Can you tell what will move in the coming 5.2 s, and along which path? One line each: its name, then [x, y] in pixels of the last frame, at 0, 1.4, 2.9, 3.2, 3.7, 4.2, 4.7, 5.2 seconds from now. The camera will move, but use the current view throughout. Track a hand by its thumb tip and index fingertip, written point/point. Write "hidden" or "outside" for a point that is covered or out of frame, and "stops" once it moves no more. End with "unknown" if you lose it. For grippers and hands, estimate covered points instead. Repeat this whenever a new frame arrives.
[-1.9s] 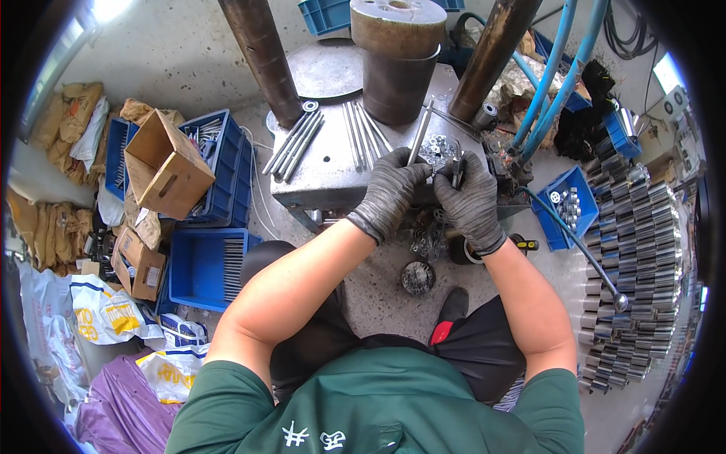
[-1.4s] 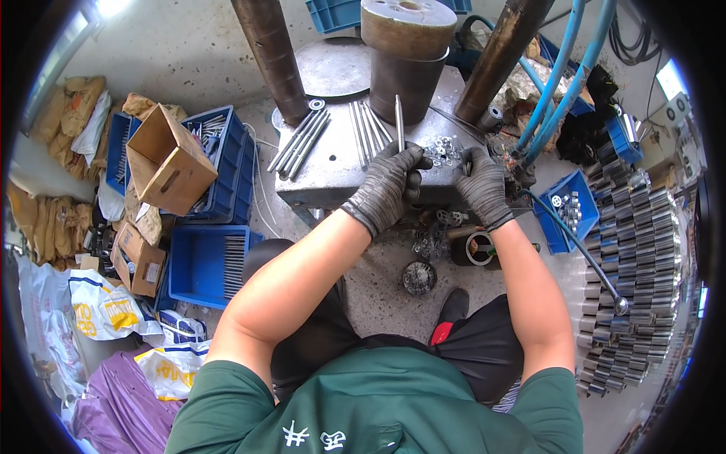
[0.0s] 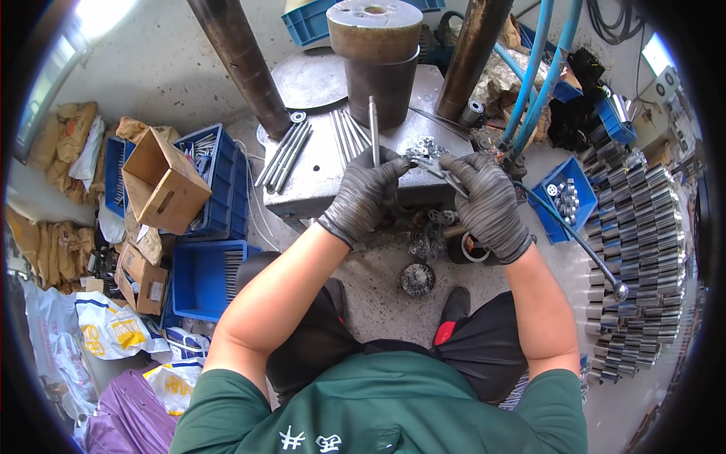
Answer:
metal circlip pliers: [442, 175] [436, 202] [465, 152] [460, 165] [445, 170] [437, 183] [434, 186] [443, 183]
steel rod: [374, 136] [420, 178] [378, 143] [407, 156] [371, 141] [374, 143] [374, 144] [383, 141]
left hand: [406, 160]/[403, 160] [397, 188]/[415, 171] [401, 167]/[399, 157] [422, 172]/[425, 174] [397, 161]/[393, 164] [394, 160]/[395, 166] [394, 163]/[395, 168] [399, 160]/[402, 159]
right hand: [463, 191]/[448, 160] [447, 224]/[429, 194] [442, 172]/[447, 161] [432, 180]/[437, 164] [445, 211]/[446, 159] [460, 204]/[444, 169] [457, 202]/[441, 172] [462, 196]/[447, 168]

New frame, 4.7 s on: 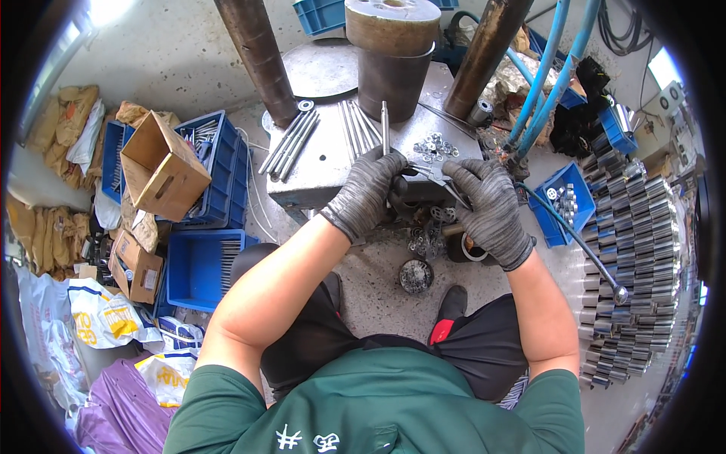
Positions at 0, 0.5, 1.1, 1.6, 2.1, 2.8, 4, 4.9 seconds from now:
metal circlip pliers: [442, 182] [451, 180] [483, 179] [457, 201] [454, 195] [461, 179] [436, 187] [481, 163]
steel rod: [386, 136] [397, 133] [426, 161] [440, 178] [425, 176] [345, 125] [277, 139] [277, 139]
steel rod: hidden hidden hidden hidden hidden [350, 142] [335, 140] [421, 137]
left hand: [403, 157]/[403, 162] [409, 154]/[411, 153] [404, 169]/[414, 152] [424, 183]/[429, 178] [414, 171]/[430, 174] [340, 148]/[344, 133] [341, 146]/[334, 124] [434, 161]/[432, 157]
right hand: [464, 199]/[450, 168] [469, 193]/[456, 165] [484, 195]/[476, 166] [465, 222]/[452, 190] [463, 218]/[449, 183] [461, 215]/[452, 179] [445, 191]/[444, 176] [450, 171]/[457, 163]

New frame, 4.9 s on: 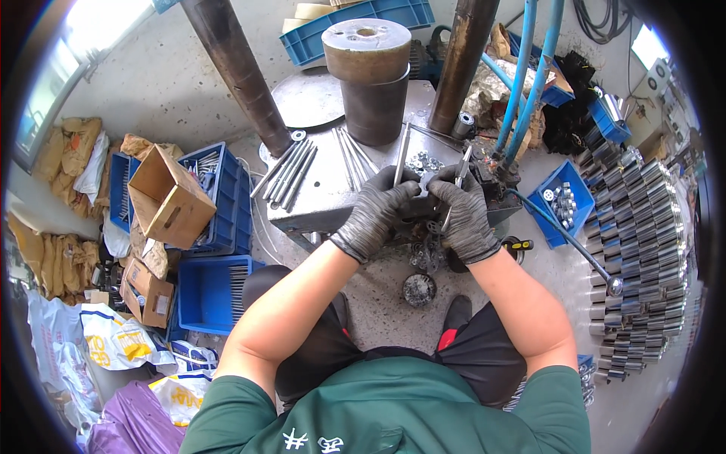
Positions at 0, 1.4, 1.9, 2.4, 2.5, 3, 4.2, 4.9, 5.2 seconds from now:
metal circlip pliers: [462, 174] [430, 195] [450, 187] [468, 186] [474, 179] [460, 196] [421, 214] [427, 198] [441, 197]
steel rod: [402, 157] [369, 152] [387, 149] [405, 169] [404, 167] [417, 183] [397, 173] [362, 163] [357, 163]
left hand: [414, 178]/[414, 174] [387, 169]/[388, 176] [391, 173]/[398, 183] [392, 187]/[390, 176] [392, 186]/[388, 175] [398, 198]/[400, 182] [380, 185]/[396, 167] [368, 179]/[378, 162] [365, 174]/[374, 161]
right hand: [433, 185]/[439, 177] [449, 216]/[435, 179] [458, 200]/[444, 173] [465, 201]/[460, 173] [469, 197]/[465, 169] [466, 216]/[454, 189] [424, 243]/[410, 213] [440, 208]/[433, 182] [446, 198]/[444, 186]

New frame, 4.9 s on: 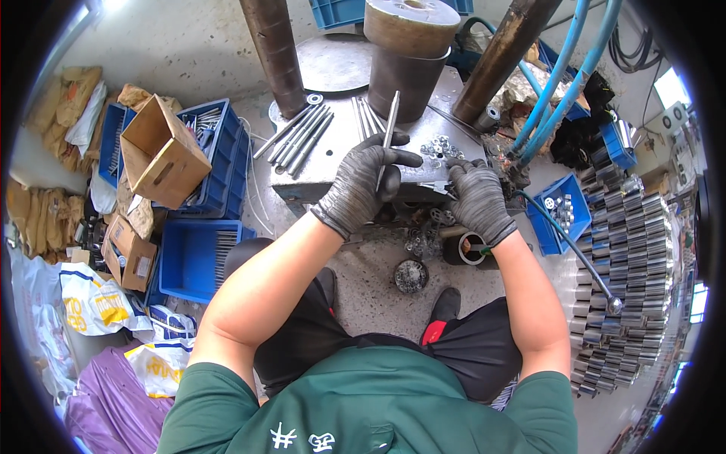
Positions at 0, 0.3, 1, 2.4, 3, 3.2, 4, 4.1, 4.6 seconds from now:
metal circlip pliers: [442, 186] [457, 188] [467, 175] [450, 182] [453, 181] [480, 168] [461, 200] stops
steel rod: [388, 138] [382, 138] [439, 160] [384, 135] [398, 133] [418, 139] [437, 182] [430, 185] [420, 185]
left hand: [394, 157]/[404, 141] [392, 151]/[400, 139] [438, 180]/[434, 174] [404, 155]/[402, 155] [411, 160]/[409, 157] [414, 158]/[416, 148] [420, 187]/[428, 178] [423, 187]/[430, 180] [419, 176]/[440, 179]
right hand: [454, 199]/[452, 172] [461, 190]/[461, 177] [443, 184]/[450, 179] [464, 204]/[456, 165] [467, 197]/[456, 166] [476, 185]/[474, 158] [470, 221]/[458, 190] [466, 225]/[453, 193] [459, 228]/[444, 195]

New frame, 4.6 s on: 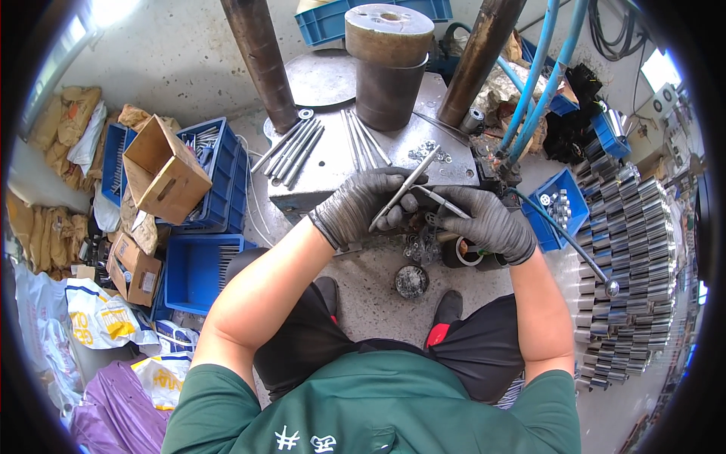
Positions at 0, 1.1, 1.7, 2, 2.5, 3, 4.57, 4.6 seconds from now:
metal circlip pliers: [442, 201] [477, 223] [481, 227] [481, 222] [483, 217] [486, 232] [509, 232] [510, 232]
bunch of steel rods: [294, 151] [295, 145] [308, 179] [300, 195] [278, 130] [234, 179] [234, 268] [234, 267]
left hand: [402, 179]/[424, 180] [308, 159]/[288, 130] [314, 194]/[323, 155] [319, 202]/[323, 181] [295, 109]/[291, 122] [253, 161]/[254, 164] [251, 283]/[250, 259] [251, 283]/[248, 259]
right hand: [446, 225]/[430, 195] [481, 247]/[470, 220] [484, 249]/[472, 221] [485, 243]/[473, 218] [491, 239]/[478, 217] [492, 249]/[480, 230] [514, 248]/[507, 230] [515, 248]/[507, 231]

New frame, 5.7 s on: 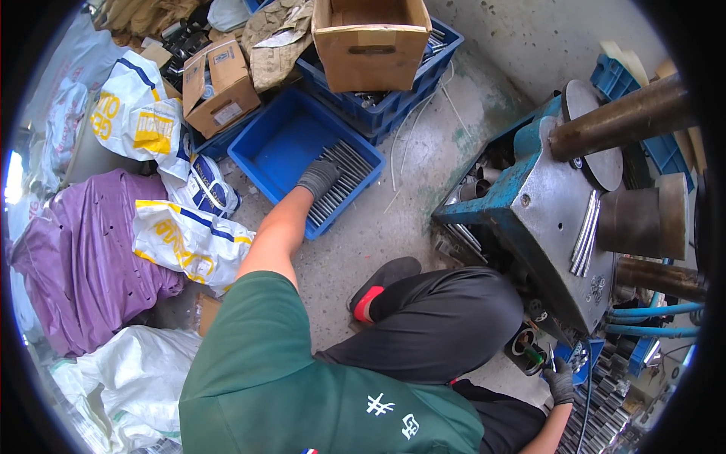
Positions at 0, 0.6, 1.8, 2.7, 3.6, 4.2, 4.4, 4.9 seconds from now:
metal circlip pliers: [552, 359] [548, 361] [587, 328] [574, 306] [602, 323] [598, 320] [594, 332] [594, 329]
steel rod: hidden hidden [584, 227] [588, 214] [631, 273] [622, 289] [621, 276] [621, 275]
left hand: [332, 173]/[334, 173] [325, 149]/[321, 136] [580, 185]/[577, 172] [560, 201]/[569, 175] [605, 277]/[604, 273] [600, 303]/[592, 293] [603, 288]/[594, 282] [600, 289]/[595, 282]
right hand: [544, 374]/[552, 356] [542, 374]/[550, 357] [583, 333]/[591, 321] [572, 311]/[580, 306] [589, 323]/[602, 301] [582, 337]/[597, 307] [581, 344]/[612, 321] [582, 346]/[607, 326]

